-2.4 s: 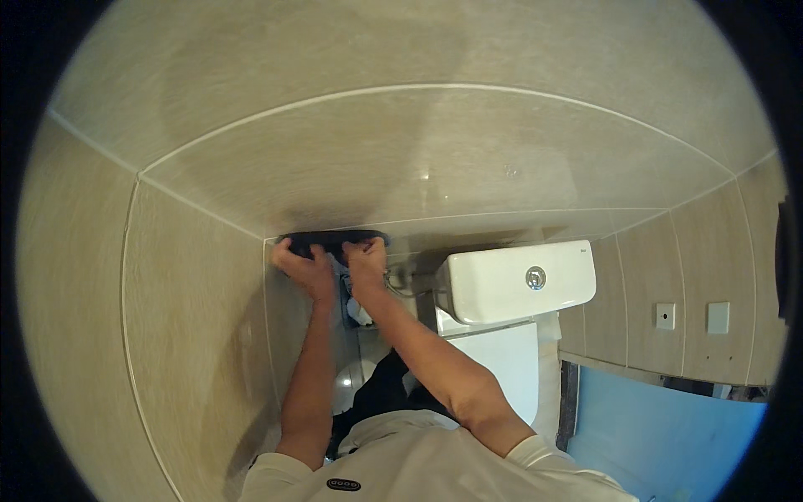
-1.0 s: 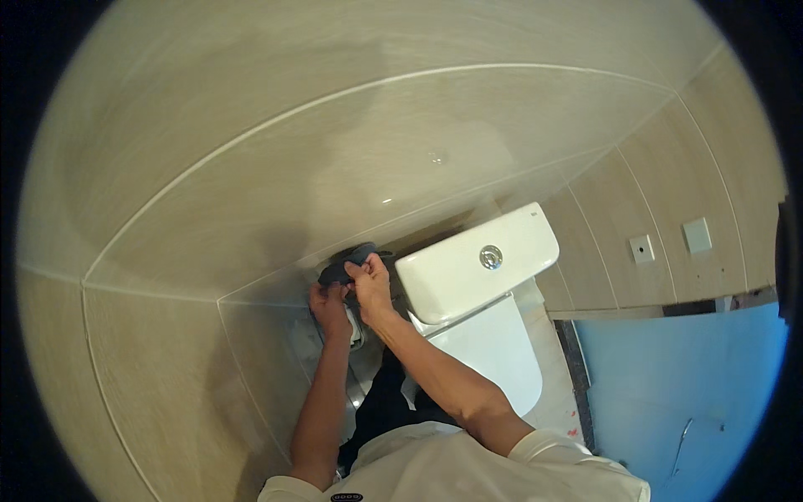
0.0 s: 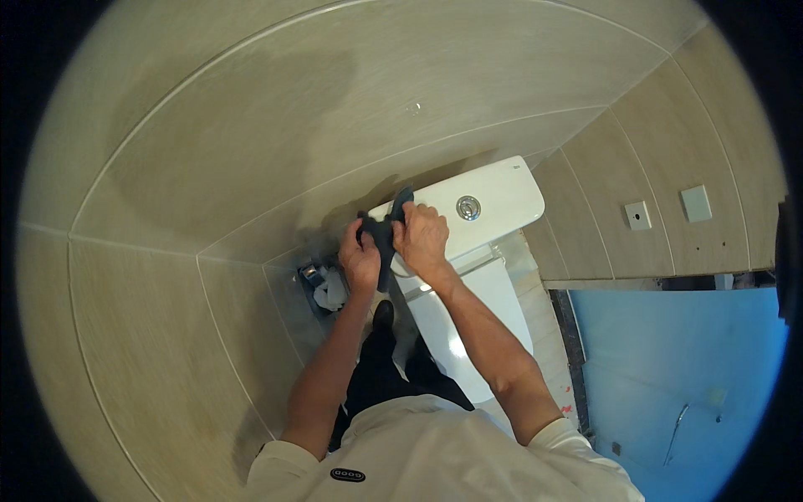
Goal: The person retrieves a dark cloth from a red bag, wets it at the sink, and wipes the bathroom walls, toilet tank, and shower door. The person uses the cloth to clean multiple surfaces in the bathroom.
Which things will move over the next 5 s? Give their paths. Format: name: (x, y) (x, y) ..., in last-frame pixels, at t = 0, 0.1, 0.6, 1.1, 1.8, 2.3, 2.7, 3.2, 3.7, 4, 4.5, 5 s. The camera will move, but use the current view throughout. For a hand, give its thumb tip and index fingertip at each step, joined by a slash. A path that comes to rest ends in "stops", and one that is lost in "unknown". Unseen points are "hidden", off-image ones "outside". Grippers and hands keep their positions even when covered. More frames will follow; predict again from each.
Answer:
dark gray cleaning cloth: (384, 230) (392, 221) (463, 194) (437, 236) (388, 273) (378, 266) (406, 270) (451, 276) (474, 250) (419, 274) (434, 279) (449, 284)
left hand: (368, 233)/(364, 224) (379, 229)/(374, 214) (481, 212)/(473, 183) (452, 260)/(448, 236) (381, 279)/(372, 258) (374, 268)/(378, 259) (392, 286)/(397, 283) (441, 284)/(443, 287) (457, 263)/(454, 260) (403, 284)/(400, 281) (437, 286)/(427, 277) (386, 316)/(384, 311)
right hand: (397, 227)/(406, 218) (408, 220)/(416, 212) (506, 182)/(513, 174) (478, 258)/(479, 261) (402, 291)/(400, 292) (389, 283)/(386, 286) (417, 286)/(412, 285) (462, 263)/(468, 269) (490, 238)/(493, 240) (437, 263)/(442, 258) (461, 256)/(465, 253) (407, 289)/(411, 279)

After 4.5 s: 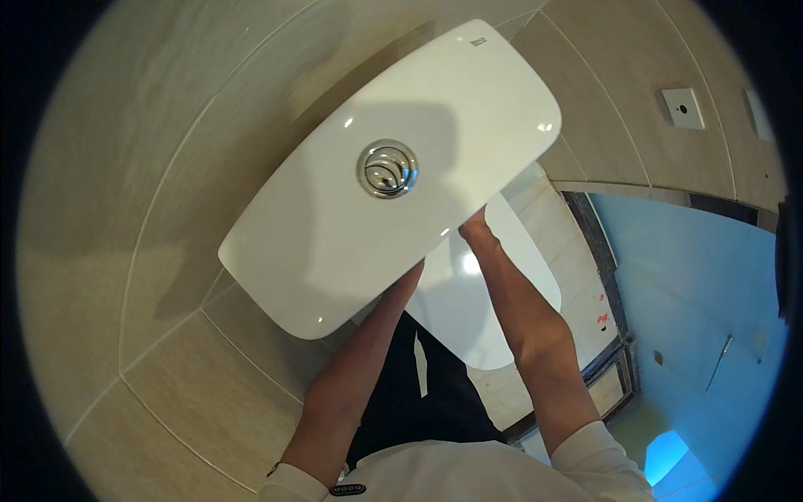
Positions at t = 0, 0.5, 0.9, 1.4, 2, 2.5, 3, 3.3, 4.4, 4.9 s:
dark gray cleaning cloth: (413, 233) (435, 233) (451, 232) (512, 332) (465, 307) (390, 264) (407, 286) (381, 250) (446, 332) (410, 225)
left hand: (418, 241)/(403, 229) (369, 289)/(366, 282) (434, 260)/(438, 249) (495, 349)/(497, 341) (436, 320)/(436, 313) (375, 280)/(371, 276) (425, 298)/(420, 291) (394, 264)/(386, 257) (462, 344)/(458, 338) (408, 258)/(404, 247)
right hand: (442, 187)/(447, 180) (383, 250)/(386, 233) (480, 224)/(479, 215) (526, 334)/(529, 326) (484, 312)/(484, 303) (415, 252)/(394, 234) (407, 287)/(394, 285) (383, 244)/(373, 241) (447, 329)/(446, 325) (427, 215)/(433, 208)

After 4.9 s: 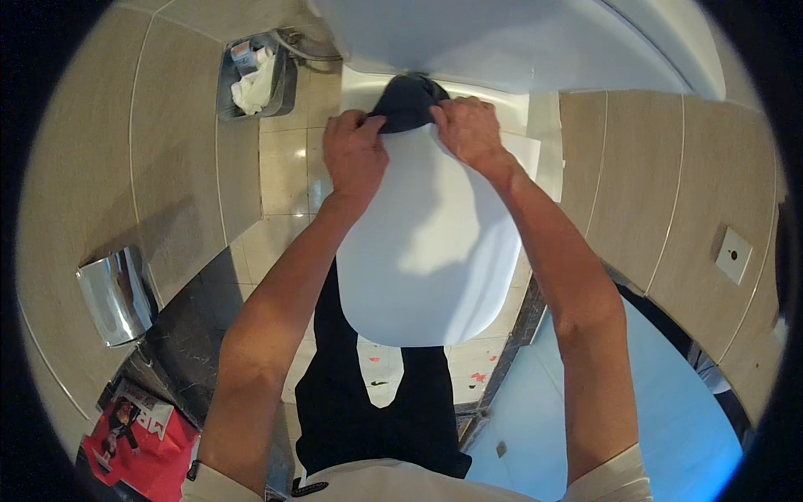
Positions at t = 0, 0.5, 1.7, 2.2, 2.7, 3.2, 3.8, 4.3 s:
dark gray cleaning cloth: (408, 104) (528, 143) (442, 322) (443, 325) (503, 293) (560, 249) (595, 218) (688, 123)
left hand: (373, 134)/(381, 118) (506, 166)/(520, 158) (433, 341)/(435, 335) (423, 347)/(433, 340) (478, 337)/(491, 330) (547, 298)/(555, 283) (592, 257)/(579, 251) (702, 163)/(702, 147)
right hand: (433, 111)/(444, 115) (530, 162)/(522, 168) (410, 340)/(415, 334) (413, 335)/(417, 333) (501, 289)/(492, 278) (562, 241)/(553, 234) (608, 222)/(605, 202) (685, 126)/(686, 113)

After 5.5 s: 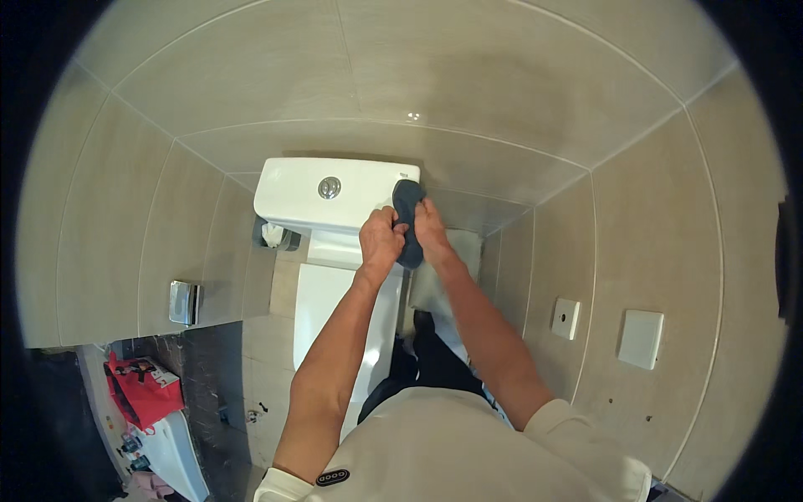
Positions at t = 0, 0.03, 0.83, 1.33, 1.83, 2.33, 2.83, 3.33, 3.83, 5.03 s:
dark gray cleaning cloth: (408, 218) (407, 218) (412, 189) (419, 162) (553, 175) (479, 120) (446, 78) (565, 71) (397, 9) (551, 170)
left hand: (404, 225)/(393, 221) (402, 226)/(393, 221) (393, 182)/(388, 179) (395, 142)/(392, 139) (527, 162)/(523, 161) (422, 113)/(414, 113) (381, 59)/(375, 56) (533, 78)/(547, 48) (366, 20)/outside (533, 179)/(545, 162)
right hand: (419, 205)/(417, 200) (418, 204)/(416, 201) (421, 182)/(423, 179) (442, 157)/(450, 156) (570, 176)/(578, 176) (492, 120)/(510, 110) (469, 91)/(482, 65) (571, 94)/(613, 79) (415, 48)/outside (544, 176)/(569, 181)

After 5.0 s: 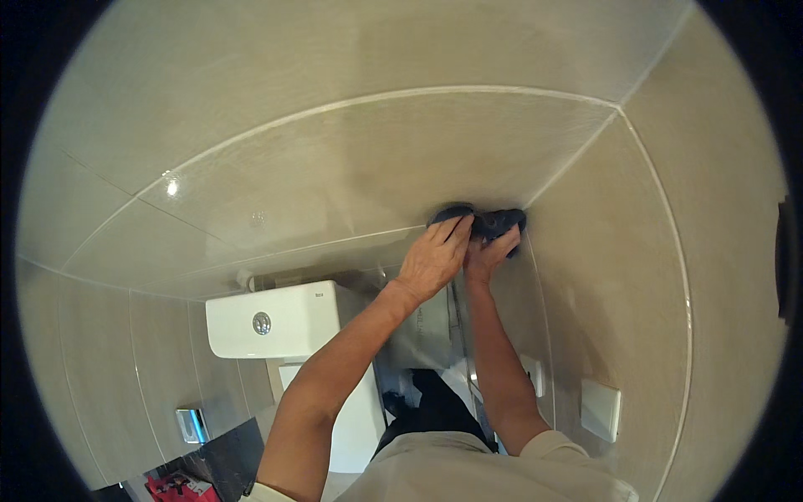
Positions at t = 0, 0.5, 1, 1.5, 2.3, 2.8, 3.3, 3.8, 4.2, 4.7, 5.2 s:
dark gray cleaning cloth: (482, 223) (419, 255) (462, 259) (398, 272) (485, 234) (506, 285) (518, 296) (532, 302) (532, 264) (548, 286) (556, 324)
left hand: (459, 250)/(468, 226) (412, 275)/(409, 253) (430, 257)/(428, 253) (375, 277)/(364, 268) (446, 237)/(439, 222) (461, 278)/(459, 252) (493, 281)/(492, 248) (523, 278)/(526, 263) (524, 222)/(525, 216) (553, 246)/(549, 237) (564, 285)/(562, 285)
right hand: (479, 227)/(510, 221) (430, 248)/(448, 248) (477, 254)/(472, 250) (422, 263)/(410, 260) (529, 224)/(519, 213) (536, 286)/(526, 271) (549, 303)/(539, 285) (549, 315)/(541, 301) (546, 289)/(538, 289) (559, 307)/(554, 300) (568, 346)/(562, 340)

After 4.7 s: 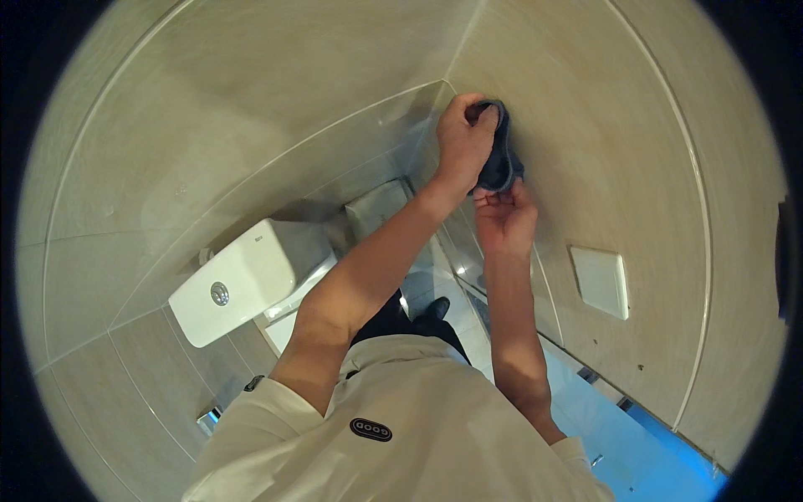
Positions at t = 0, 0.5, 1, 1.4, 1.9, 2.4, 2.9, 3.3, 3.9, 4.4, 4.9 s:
dark gray cleaning cloth: (498, 153) (519, 192) (635, 210) (556, 196) (547, 166) (595, 129) (572, 19) (721, 118) hidden hidden hidden
left hand: (492, 109)/(485, 101) (516, 148)/(514, 148) (604, 167)/(588, 106) (538, 180)/(511, 123) (518, 139)/(498, 101) (557, 85)/(512, 38) (554, 9)/outside (704, 122)/(705, 41) unknown
right hand: (518, 174)/(510, 167) (540, 215)/(532, 209) (647, 285)/(669, 251) (559, 238)/(592, 213) (547, 207)/(578, 190) (591, 188)/(611, 171) (577, 70)/(602, 26) (707, 206)/(745, 189) unknown

